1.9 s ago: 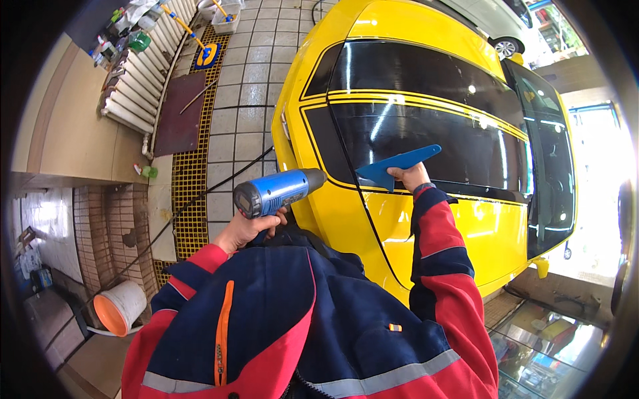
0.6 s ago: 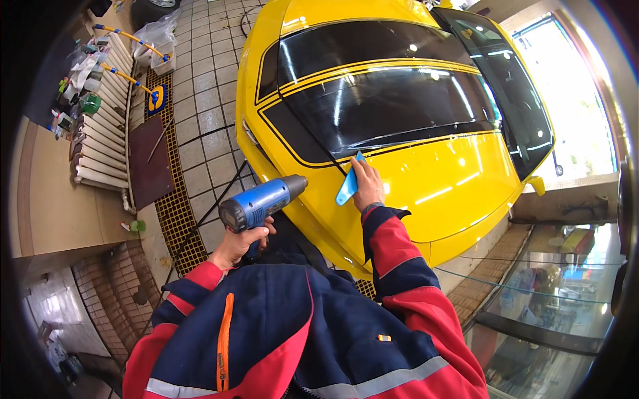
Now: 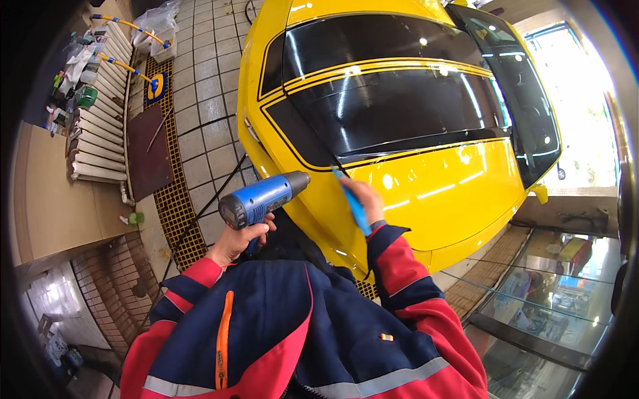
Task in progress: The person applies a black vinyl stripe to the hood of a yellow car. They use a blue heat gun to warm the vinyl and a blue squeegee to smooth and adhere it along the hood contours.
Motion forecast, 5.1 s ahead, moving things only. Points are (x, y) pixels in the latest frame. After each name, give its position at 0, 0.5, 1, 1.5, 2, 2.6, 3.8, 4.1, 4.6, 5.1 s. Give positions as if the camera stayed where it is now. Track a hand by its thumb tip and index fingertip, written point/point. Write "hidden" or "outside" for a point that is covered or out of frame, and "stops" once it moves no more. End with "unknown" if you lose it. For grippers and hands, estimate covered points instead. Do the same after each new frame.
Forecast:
blue heat gun: (262, 199) (260, 192) (259, 196) (257, 201) (258, 199) (266, 187) (277, 180) (275, 180) (273, 186) (267, 187)
blue plastic squeegee: (352, 201) (391, 169) (370, 175) (376, 180) (376, 183) (392, 184) (354, 189) (362, 186) (383, 169) (391, 204)
left hand: (266, 228)/(271, 218) (266, 219)/(270, 210) (265, 223)/(269, 214) (263, 229)/(267, 218) (264, 227)/(268, 216) (271, 215)/(275, 205) (282, 207)/(286, 198) (279, 208)/(282, 200) (276, 214)/(280, 204) (272, 217)/(276, 206)
right hand: (349, 197)/(344, 181) (371, 158)/(387, 158) (364, 171)/(376, 172) (369, 171)/(381, 169) (372, 175)/(383, 173) (386, 178)/(397, 174) (360, 196)/(349, 180) (367, 191)/(361, 173) (377, 166)/(377, 162) (396, 196)/(396, 194)

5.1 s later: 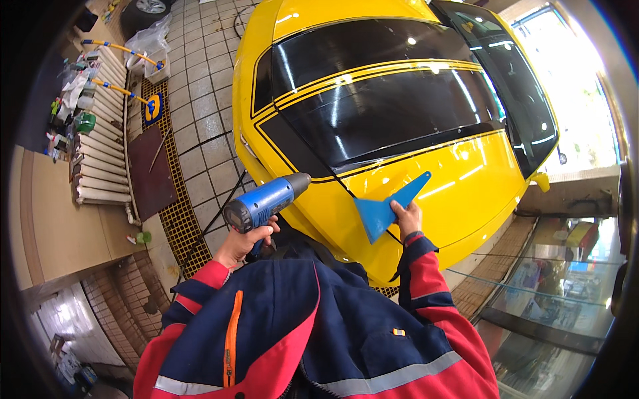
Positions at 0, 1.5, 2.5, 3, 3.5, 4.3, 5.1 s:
blue heat gun: (265, 202) (387, 236) (405, 268) (396, 267) (407, 251) (381, 208) (376, 205)
blue plastic squeegee: (387, 208) (435, 190) stops
left hand: (272, 231)/(275, 220) (344, 260)/(362, 237) (331, 174)/(336, 171) (335, 175)/(337, 178) stops
right hand: (392, 200)/(393, 198) (360, 243)/(366, 233) (383, 285)/(385, 269) (373, 283)/(376, 273) (387, 270)/(390, 259) (362, 227)/(365, 225) (358, 227)/(361, 224)

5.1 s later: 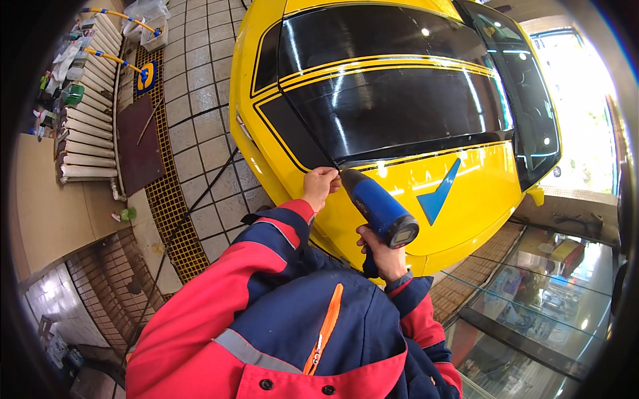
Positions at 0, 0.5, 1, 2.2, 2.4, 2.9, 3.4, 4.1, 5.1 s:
blue heat gun: (380, 209) (377, 207) (412, 251) (408, 248) (408, 249) (408, 247) (409, 250) (403, 255) (404, 253)
left hand: (334, 170)/(336, 171) (332, 170)/(334, 170) (336, 165)/(336, 165) (329, 166)/(331, 167) (329, 166)/(330, 167) (342, 161)/(325, 166) (335, 160)/(325, 164) (335, 163)/(326, 174) (324, 181)/(339, 162)
right hand: (359, 231)/(362, 227) (359, 228)/(362, 226) (393, 265)/(393, 258) (391, 265)/(391, 259) (390, 265)/(391, 260) (391, 264)/(389, 260) (391, 267)/(390, 265) (384, 273)/(386, 267) (385, 270)/(385, 266)

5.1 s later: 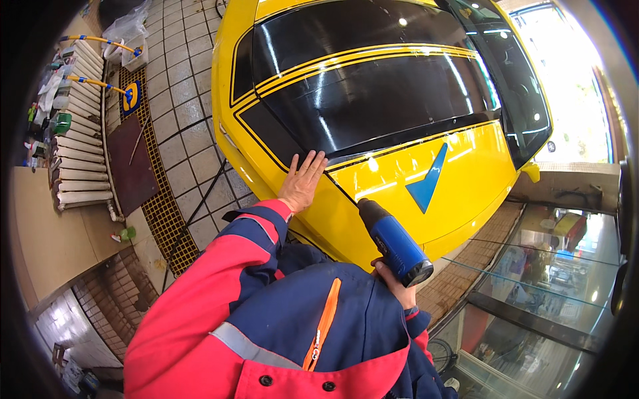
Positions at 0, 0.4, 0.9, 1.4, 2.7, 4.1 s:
blue heat gun: (396, 244) (397, 240) (378, 233) (285, 223) (285, 234) (288, 220)
blue plastic squeegee: (427, 184) (427, 184) (427, 184) (428, 177) (341, 127) (361, 194)
left hand: (311, 181)/(324, 161) (308, 198)/(317, 175) (360, 273)/(373, 246) (307, 257)/(300, 242) (303, 255)/(300, 245) (304, 239)/(298, 232)
right hand: (378, 263)/(379, 259) (377, 259)/(378, 250) (350, 258)/(358, 244) (413, 189)/(436, 185) (346, 143)/(345, 139) (356, 185)/(352, 171)

